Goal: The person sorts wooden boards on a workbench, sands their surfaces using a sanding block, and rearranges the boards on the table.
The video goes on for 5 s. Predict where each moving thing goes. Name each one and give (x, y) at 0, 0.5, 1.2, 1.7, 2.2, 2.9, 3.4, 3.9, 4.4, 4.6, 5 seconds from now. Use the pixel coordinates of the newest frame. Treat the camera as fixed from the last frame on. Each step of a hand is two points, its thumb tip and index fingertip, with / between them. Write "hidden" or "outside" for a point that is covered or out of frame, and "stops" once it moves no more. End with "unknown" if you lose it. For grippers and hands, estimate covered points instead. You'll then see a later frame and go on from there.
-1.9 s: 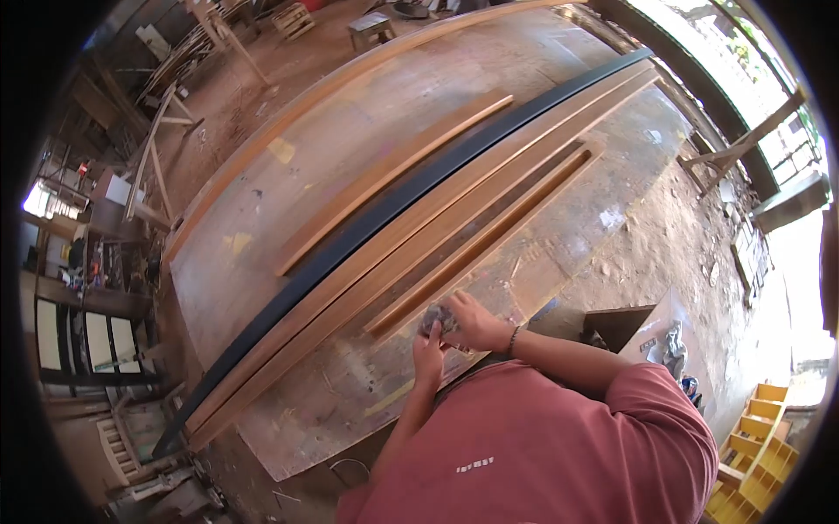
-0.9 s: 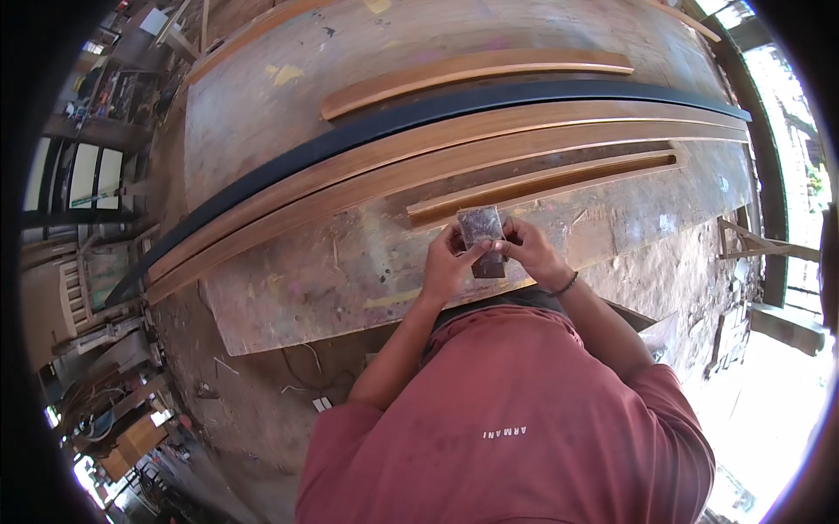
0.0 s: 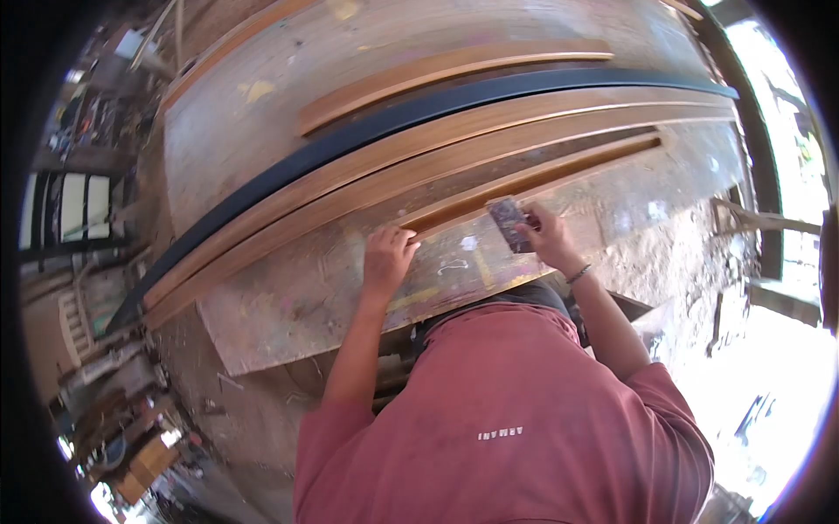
sanding block wrapped in sandpaper: (511, 224) (511, 231) (608, 207) (666, 197) (677, 209) (681, 206) (689, 196) (666, 145) (661, 145) (673, 145) (671, 144)
short wooden board with a long groove: (527, 185) (527, 185) (527, 185) (527, 185) (547, 163) (564, 163) (570, 160) (570, 159) (582, 159) (589, 157) (600, 157)
left hand: (416, 248)/(410, 235) (445, 232)/(438, 198) unknown
right hand: (515, 226)/(520, 213) (516, 235)/(522, 222) (612, 210)/(613, 202) (669, 201)/(670, 196) (681, 212)/(681, 211) (684, 209)/(684, 208) (689, 197)/(693, 199) (662, 157)/(667, 149) stops

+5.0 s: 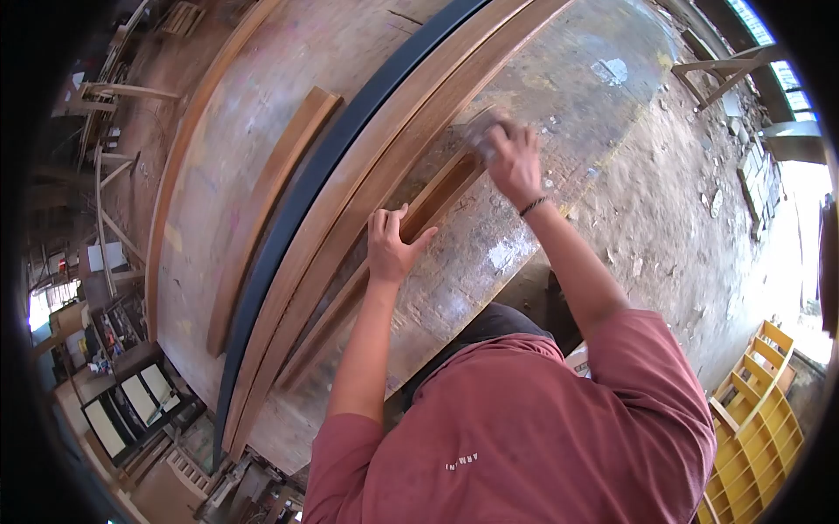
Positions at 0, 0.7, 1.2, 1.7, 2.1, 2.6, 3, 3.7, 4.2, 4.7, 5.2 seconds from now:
sanding block wrapped in sandpaper: (486, 132) (565, 189) (582, 208) (457, 188) (446, 200) (449, 204) (451, 204) (376, 294) (343, 335) (336, 346) (319, 365)
short wooden board with a long groove: (381, 257) (388, 255) (388, 255) (370, 275) (370, 283) (361, 301) (369, 297) (359, 312) (360, 316) (358, 316) (349, 324)
left hand: (437, 229)/(405, 209) (487, 216)/(474, 170) (520, 198)/(502, 146) (372, 311)/(336, 292) (344, 343)/(313, 334) (334, 361)/(307, 349) (320, 380)/(294, 369) stops
right hand: (482, 155)/(479, 141) (573, 190)/(568, 184) (601, 204)/(572, 191) (475, 180)/(454, 171) (454, 201)/(443, 190) (463, 199)/(449, 187) (462, 198)/(447, 193) (393, 286)/(371, 285) (360, 328)/(342, 332) (351, 345)/(339, 342) (331, 364)/(321, 364)

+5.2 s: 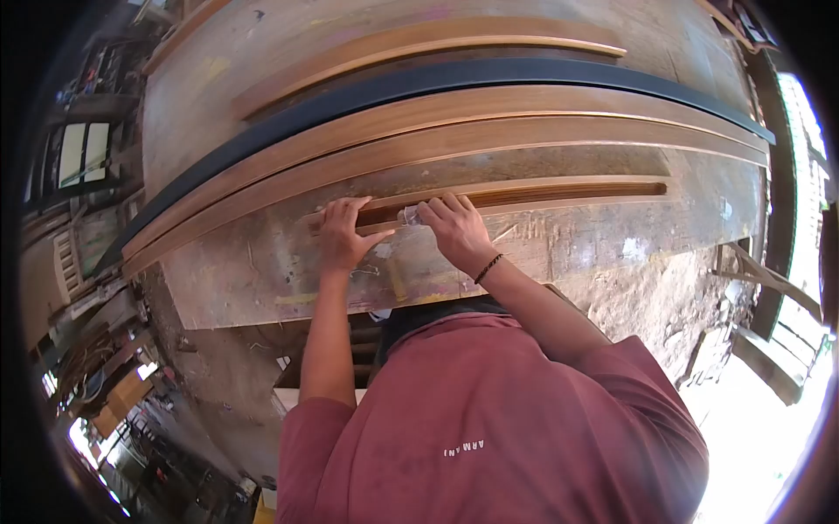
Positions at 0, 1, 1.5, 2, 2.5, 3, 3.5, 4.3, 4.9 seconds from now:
sanding block wrapped in sandpaper: (417, 214) (402, 217) (440, 208) (476, 204) (370, 221) (335, 227) (308, 234) (341, 224) (349, 222)
short wooden board with a long groove: (496, 199) (470, 202) (463, 203) (454, 201) (435, 209) (388, 211) (379, 212) (391, 210) (392, 212)
left hand: (388, 230)/(366, 198) (388, 231)/(351, 202) (387, 231)/(351, 201) (387, 230)/(351, 201) (359, 237)/(323, 202) (320, 242)/(301, 213) stops
right hand: (438, 223)/(421, 214) (430, 219)/(412, 209) (465, 211)/(448, 199) (495, 211)/(481, 195) (385, 226)/(375, 212) (352, 231)/(339, 217) (331, 237)/(315, 223) (362, 230)/(345, 218) (370, 225)/(355, 214)

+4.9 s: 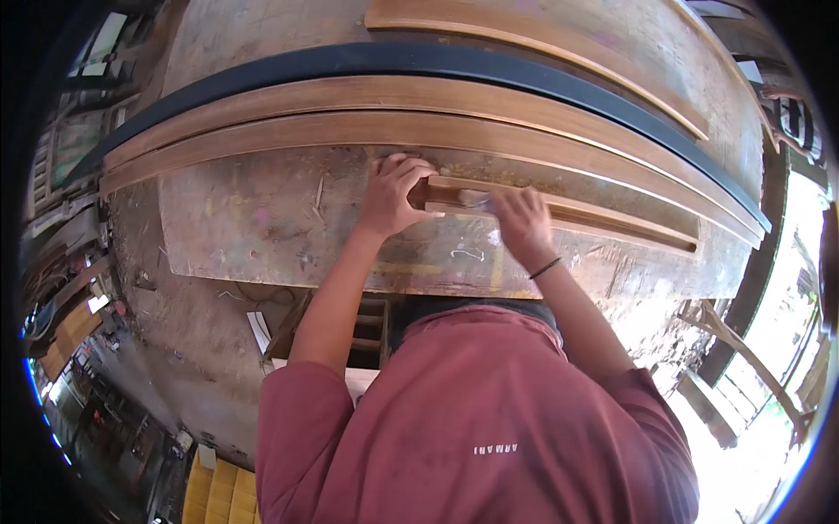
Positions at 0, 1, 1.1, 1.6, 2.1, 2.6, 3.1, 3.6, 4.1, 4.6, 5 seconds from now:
sanding block wrapped in sandpaper: (478, 199) (515, 203) (491, 200) (464, 198) (424, 196) (467, 199) (564, 214) (609, 224) (577, 218) (610, 223) (602, 221)
short wooden board with a long groove: (551, 211) (550, 209) (550, 209) (554, 211) (555, 211) (560, 212) (561, 212) (567, 212) (595, 217) (599, 218) (604, 218)
left hand: (438, 213)/(433, 175) (437, 213)/(430, 173) (436, 212)/(431, 175) (439, 211)/(432, 173) (439, 213)/(432, 176) (443, 214)/(436, 176) (444, 212)/(437, 175) (446, 214)/(439, 176) (508, 231)/(516, 182) (553, 226)/(558, 196) (556, 227)/(557, 198)
right hand: (501, 210)/(494, 194) (527, 212)/(525, 196) (503, 212)/(499, 196) (491, 208)/(477, 191) (455, 207)/(440, 188) (495, 207)/(485, 194) (581, 223)/(574, 208) (623, 236)/(616, 221) (583, 230)/(587, 215) (618, 232)/(621, 217) (608, 231)/(609, 217)

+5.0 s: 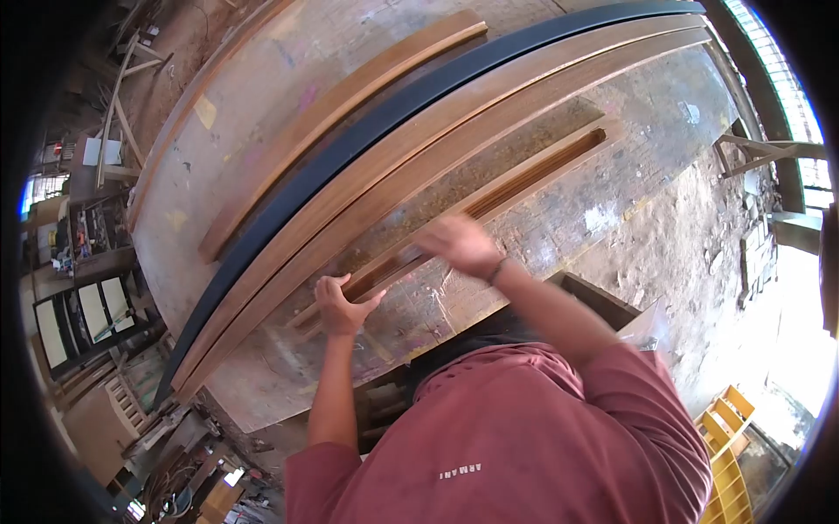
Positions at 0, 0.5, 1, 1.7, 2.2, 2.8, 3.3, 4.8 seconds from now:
sanding block wrapped in sandpaper: (412, 252) (441, 231) (451, 223) (511, 191) stops
short wooden board with a long groove: (450, 225) (444, 225) (446, 222) (446, 202) stops
left hand: (381, 291)/(348, 279) (382, 292)/(349, 279) (380, 291)/(349, 279) (368, 285)/(360, 284) (382, 282)/(377, 269) (389, 286)/(378, 269) (408, 279)/(402, 256) (398, 262)/(393, 255)
right hand: (433, 249)/(417, 240) (467, 227)/(445, 214) (476, 218)/(453, 208) (518, 192)/(518, 178) (519, 188)/(518, 174) (519, 191)/(519, 176) (533, 186)/(526, 172) (522, 185)/(516, 169)

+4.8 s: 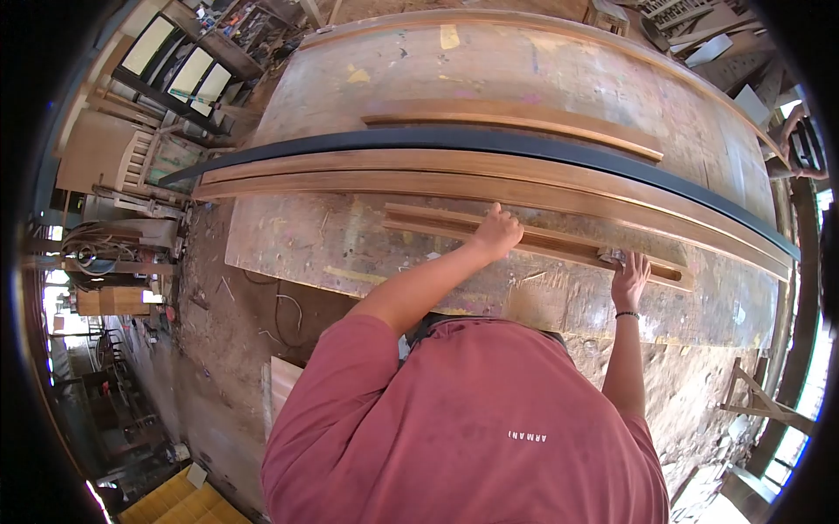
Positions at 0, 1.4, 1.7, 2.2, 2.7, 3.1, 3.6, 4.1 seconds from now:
long thin wood splinter: (472, 219) (390, 242) (372, 266) (359, 268) (386, 274) (380, 281) (356, 303) (356, 303)
left hand: (507, 242)/(509, 234) (418, 301)/(417, 296) (392, 333)/(393, 327) (390, 239)/(380, 242) (396, 232)/(389, 234) (388, 234)/(385, 234) (359, 238)/(351, 228) (393, 240)/(388, 225)

